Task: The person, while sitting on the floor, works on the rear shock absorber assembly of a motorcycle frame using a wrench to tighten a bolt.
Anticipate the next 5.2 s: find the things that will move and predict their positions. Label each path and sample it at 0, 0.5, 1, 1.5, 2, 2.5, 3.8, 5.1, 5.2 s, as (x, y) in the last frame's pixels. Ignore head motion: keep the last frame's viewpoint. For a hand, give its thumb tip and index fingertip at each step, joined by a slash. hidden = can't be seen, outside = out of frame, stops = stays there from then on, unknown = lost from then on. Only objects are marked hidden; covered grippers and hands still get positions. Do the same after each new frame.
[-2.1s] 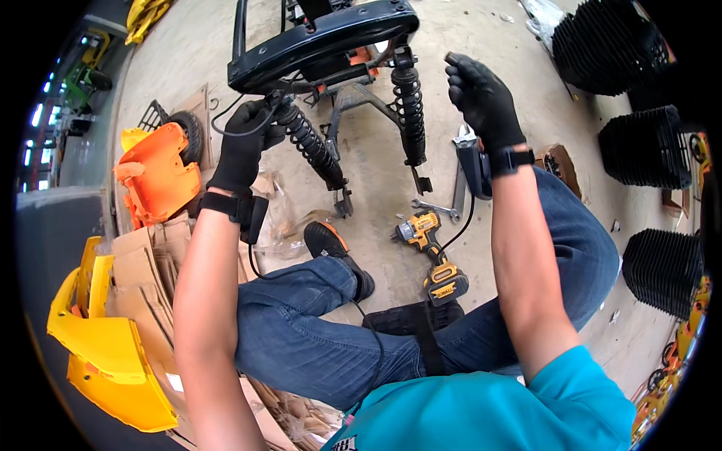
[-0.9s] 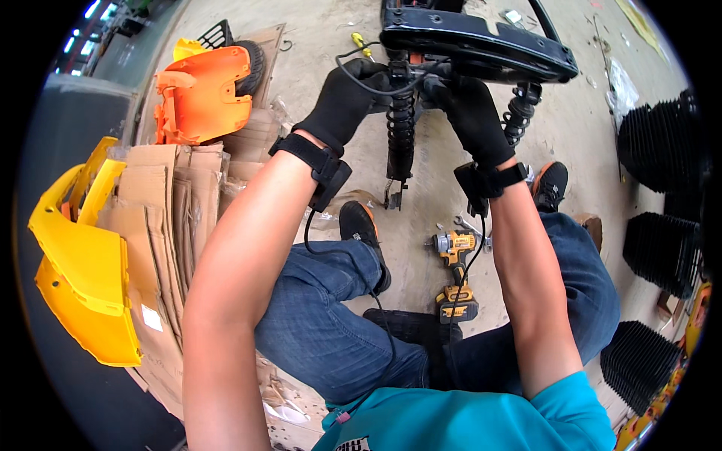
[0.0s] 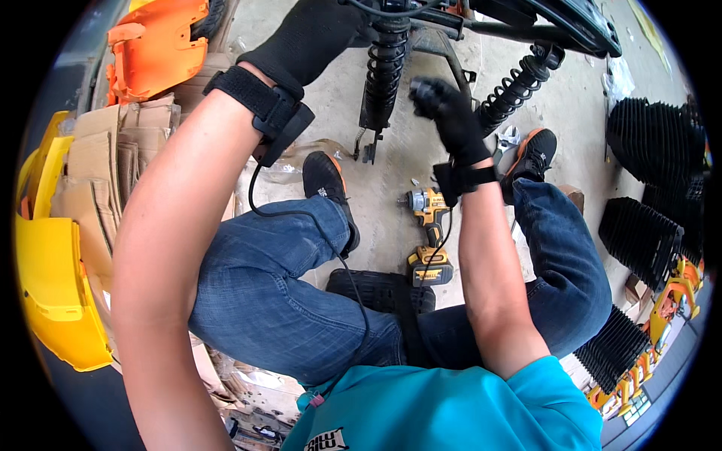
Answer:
small metal socket bit: (421, 88) (401, 129) (397, 128) (397, 130) (394, 128) (379, 130) (382, 130) (391, 127) (392, 126)
left hand: outside/(386, 6) (378, 3)/(386, 11) (388, 4)/(393, 11) (382, 3)/(394, 9) (379, 3)/(378, 9) (365, 7)/(376, 13) (366, 1)/(374, 6) (366, 13)/(369, 5) (365, 13)/(368, 5)
right hand: (419, 92)/(412, 83) (393, 127)/(388, 122) (387, 127)/(384, 120) (387, 127)/(382, 119) (387, 132)/(381, 121) (382, 126)/(379, 127) (394, 119)/(387, 127) stops

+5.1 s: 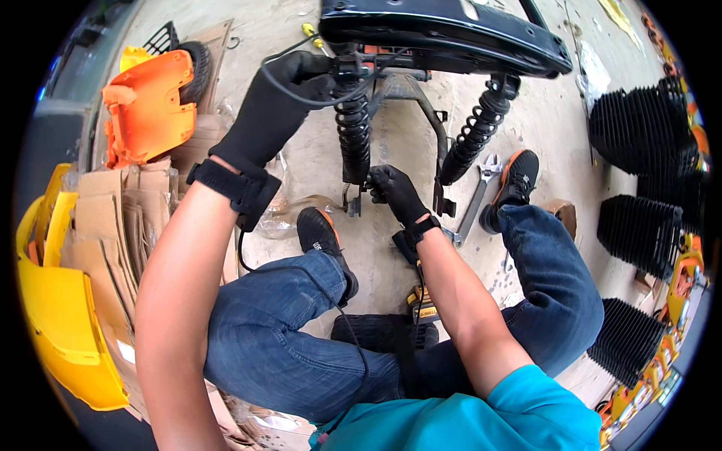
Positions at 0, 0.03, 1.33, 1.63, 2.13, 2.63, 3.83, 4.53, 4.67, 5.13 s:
small combination wrench: hidden hidden (447, 229) (447, 229) (447, 229) (447, 229) (442, 228) (443, 226) (438, 225) (464, 212)
left hand: (331, 81)/(334, 70) (330, 80)/(333, 70) (318, 82)/(322, 78) (315, 80)/(320, 87) (314, 82)/(321, 89) (313, 83)/(321, 87) (343, 111)/(338, 110) (355, 112)/(344, 107) (345, 117)/(334, 110) (349, 106)/(343, 97)
right hand: (375, 168)/(369, 176) (375, 168)/(369, 176) (371, 173)/(368, 175) (376, 166)/(371, 173) (377, 165)/(370, 175) (388, 164)/(376, 180) (452, 235)/(453, 229) (454, 224)/(451, 220) (446, 224)/(445, 222) (460, 221)/(461, 218)

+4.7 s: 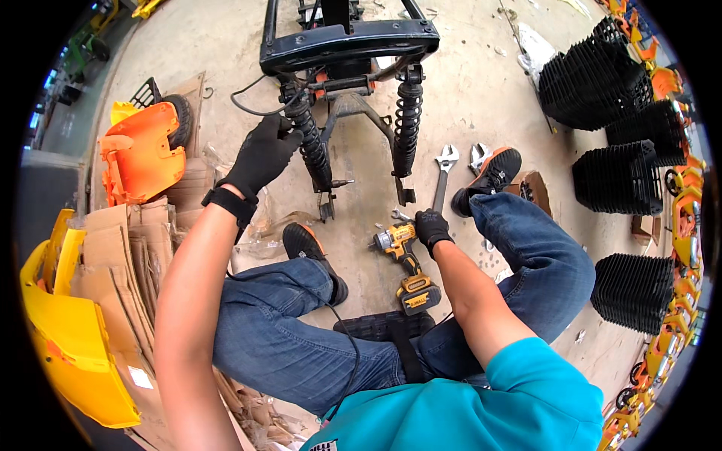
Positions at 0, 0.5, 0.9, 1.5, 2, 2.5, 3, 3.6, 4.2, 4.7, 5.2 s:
small combination wrench: (408, 219) (429, 201) (466, 143) (456, 114) (463, 97) (453, 90) (446, 87) (440, 86) (436, 87) (436, 89) (432, 84)
left hand: (299, 134)/(291, 131) (301, 125)/(297, 120) (311, 124)/(298, 115) (288, 113)/(274, 107) (297, 111)/(291, 101) stops
right hand: (420, 221)/(419, 219) (432, 214)/(433, 212) (470, 148)/(475, 150) (472, 123)/(482, 139) (468, 107)/(469, 113) (452, 106)/(455, 103) (442, 106)/(448, 102) (435, 106)/(443, 101) (430, 113)/(441, 104) (428, 119)/(440, 102) (435, 139)/(422, 132)

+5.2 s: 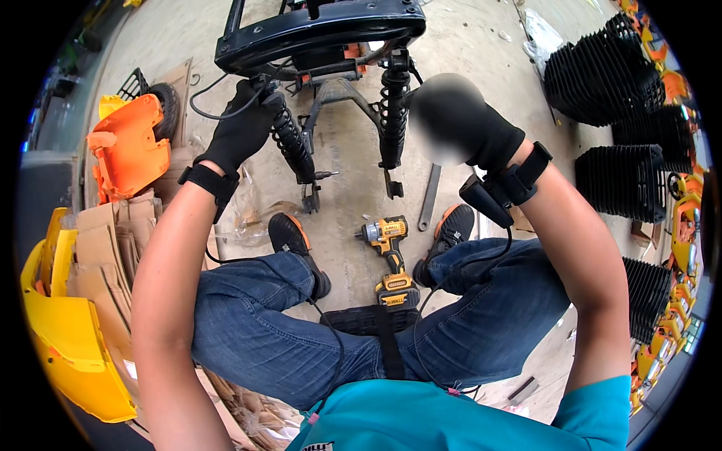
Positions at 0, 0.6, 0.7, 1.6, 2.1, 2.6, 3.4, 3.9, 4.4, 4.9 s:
small combination wrench: (415, 73) (416, 78) (415, 77) (429, 103) (428, 113) (428, 118) (422, 113) (422, 108) (406, 100) (419, 92)
large silver adjustable wrench: (483, 225) (483, 225) (483, 225) (483, 225) (483, 225) (483, 225) (483, 225) (483, 225) (476, 181) (482, 175)
left hand: (275, 98)/(265, 93) (278, 99)/(266, 92) (278, 99)/(266, 92) (270, 119)/(256, 114) (448, 83)/(442, 117) (445, 100)/(444, 118) (438, 88)/(430, 106) (445, 94)/(439, 109) (428, 93)/(433, 113) (445, 100)/(440, 121)
right hand: (423, 132)/(408, 124) (414, 117)/(399, 111) (408, 111)/(404, 114) (410, 102)/(398, 113) (412, 111)/(402, 104) (456, 72)/(445, 95) unknown

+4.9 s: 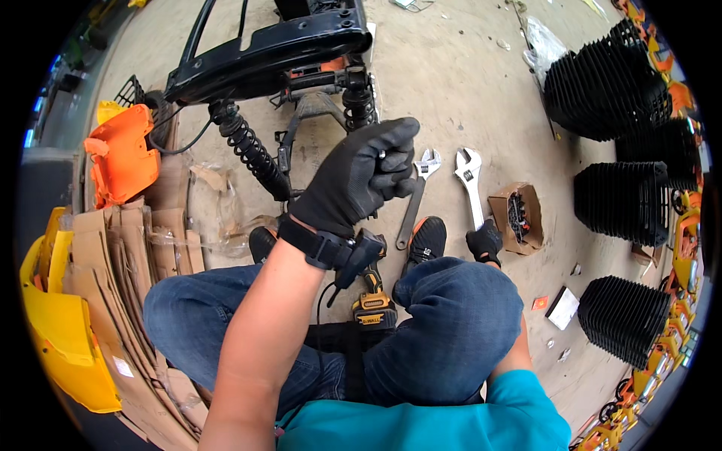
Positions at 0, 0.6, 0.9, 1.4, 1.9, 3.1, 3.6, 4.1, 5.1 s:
small combination wrench: (377, 113) (384, 105) (387, 102) (389, 104) (402, 118) (405, 126) (405, 125) (411, 144) (409, 150)
large silver adjustable wrench: (473, 194) (511, 153) (541, 112) (465, 91) (418, 92) (410, 103) (449, 122) (447, 135) (441, 131)
left hand: (408, 120)/(400, 145) (411, 137)/(414, 137) (413, 133)/(419, 137) (419, 139)/(414, 147) (427, 145)/(425, 158) (434, 154)/(428, 160) (433, 159)/(426, 165) (426, 165)/(426, 181) (428, 170)/(428, 188)
right hand: (475, 235)/(488, 225) (496, 207)/(494, 205) (519, 155)/(509, 157) (455, 121)/(451, 120) (428, 121)/(425, 111) (431, 120)/(435, 108) (436, 136)/(444, 127) (445, 151)/(454, 149) (434, 142)/(443, 138)

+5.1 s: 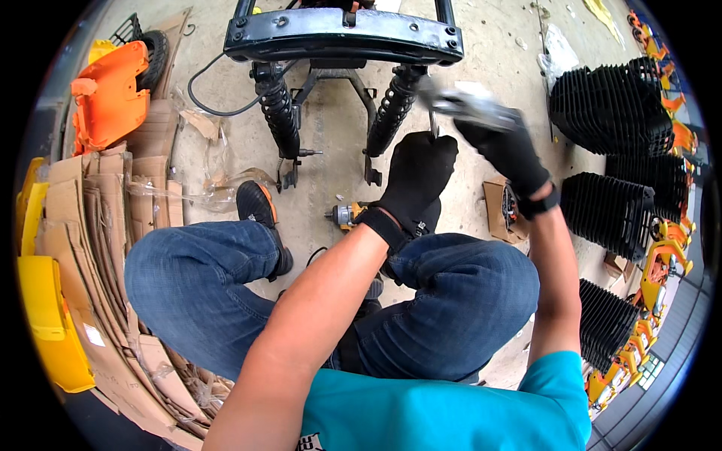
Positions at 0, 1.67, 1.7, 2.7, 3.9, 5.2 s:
small combination wrench: (433, 122) (431, 116) (432, 126) (423, 110) (416, 100) (427, 62)
large silver adjustable wrench: (472, 110) (485, 109) (448, 106) (530, 104) (449, 197) (450, 212)
left hand: (451, 144)/(445, 162) (448, 157)/(440, 166) (446, 159)/(440, 167) (442, 148)/(435, 166) (431, 143)/(431, 141) (427, 97)/(428, 95)
right hand: (460, 119)/(467, 117) (469, 114)/(466, 103) (461, 118)/(459, 110) (486, 119)/(487, 100) (446, 214)/(453, 213) (444, 220)/(455, 214)

